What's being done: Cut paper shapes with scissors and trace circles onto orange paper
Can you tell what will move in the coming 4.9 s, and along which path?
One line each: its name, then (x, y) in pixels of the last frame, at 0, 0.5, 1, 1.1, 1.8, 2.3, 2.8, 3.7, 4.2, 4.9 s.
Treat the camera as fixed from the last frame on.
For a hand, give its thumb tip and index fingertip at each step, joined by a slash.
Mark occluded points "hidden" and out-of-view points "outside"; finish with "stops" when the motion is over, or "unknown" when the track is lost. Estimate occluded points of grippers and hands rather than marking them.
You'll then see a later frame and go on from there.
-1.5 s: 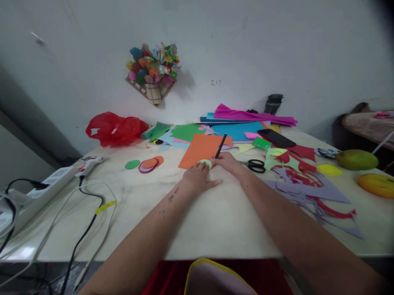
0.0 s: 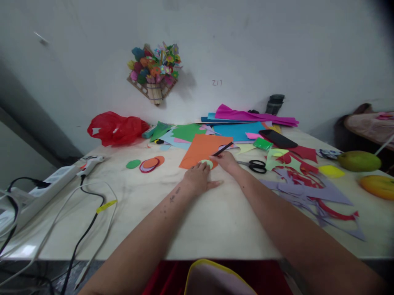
black pencil: (222, 150) (222, 150) (221, 148) (222, 148) (221, 147) (229, 144) (226, 146) (220, 147) (218, 149) (218, 149)
left hand: (222, 182)/(211, 166) (222, 182)/(211, 166) (222, 182)/(211, 165) (222, 182)/(211, 165) (222, 182)/(211, 166) (222, 182)/(211, 166) (222, 182)/(211, 166) (208, 173)/(209, 164) (202, 172)/(205, 159) (202, 173)/(206, 161)
right hand: (210, 157)/(211, 157) (210, 157)/(211, 158) (212, 157)/(213, 158) (212, 157)/(213, 158) (213, 158)/(213, 158) (216, 153)/(215, 156) (213, 155)/(215, 159) (209, 160)/(209, 161) (208, 164)/(209, 165) (207, 165)/(208, 165)

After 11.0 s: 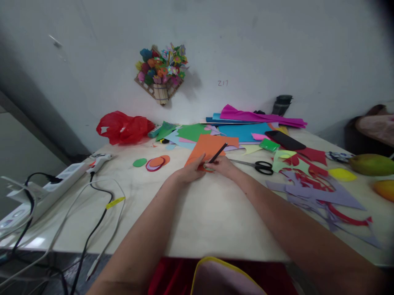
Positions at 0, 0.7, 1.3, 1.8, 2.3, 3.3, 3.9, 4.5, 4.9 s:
black pencil: (218, 153) (218, 153) (219, 151) (228, 148) (235, 147) (234, 147) (232, 147) (232, 149) (227, 145)
orange paper sheet: (209, 148) (209, 148) (209, 148) (209, 148) (213, 149) (214, 154) (214, 155) (212, 159) (212, 159)
pale green paper circle: (209, 167) (209, 167) (208, 167) (210, 165) (210, 165) (199, 154) (203, 157) (205, 162) (203, 160)
left hand: (205, 174)/(206, 154) (204, 174)/(206, 154) (205, 174)/(206, 155) (208, 173)/(208, 155) (210, 166)/(202, 158) (196, 153)/(195, 153) (199, 155)/(195, 156) (201, 160)/(197, 160) (199, 159)/(195, 159)
right hand: (205, 165)/(205, 165) (206, 166)/(206, 166) (208, 165)/(208, 166) (213, 157)/(214, 159) (218, 152)/(219, 155) (218, 152)/(218, 155) (216, 153)/(217, 157) (216, 153)/(216, 154) (213, 149)/(213, 151)

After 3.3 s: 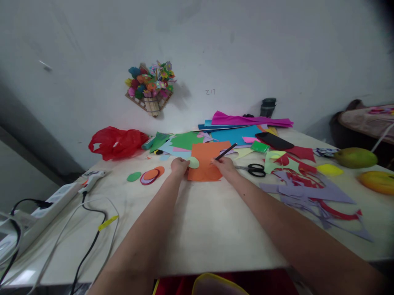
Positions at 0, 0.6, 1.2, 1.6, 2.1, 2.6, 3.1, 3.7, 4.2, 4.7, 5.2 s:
black pencil: (225, 152) (223, 153) (224, 155) (219, 152) (217, 154) (213, 156) (210, 158) (210, 157) (210, 158) (210, 157) (218, 150)
pale green paper circle: (193, 162) (197, 165) (198, 171) stops
left hand: (190, 162)/(188, 162) (193, 163)/(189, 165) (195, 169)/(191, 169) (193, 167)/(189, 168) (192, 167)/(190, 167) (192, 166)/(191, 157) (184, 164)/(181, 161) (193, 173)/(191, 166) (196, 176)/(195, 169) (206, 185)/(202, 170) (209, 187)/(203, 173)
right hand: (211, 159)/(211, 162) (208, 160)/(211, 164) (209, 160)/(209, 161) (205, 157)/(206, 159) (202, 158)/(202, 160) (200, 160)/(199, 161) (199, 161)/(198, 163) (199, 162)/(199, 164) (199, 162)/(198, 164) (199, 162)/(198, 166) (203, 154)/(202, 160)

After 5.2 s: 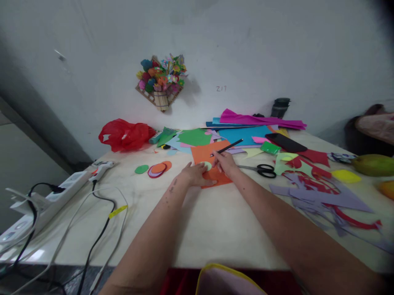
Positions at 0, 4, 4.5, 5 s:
black pencil: (228, 147) (207, 148) stops
right hand: (213, 151)/(211, 157) (198, 158)/(200, 159) unknown

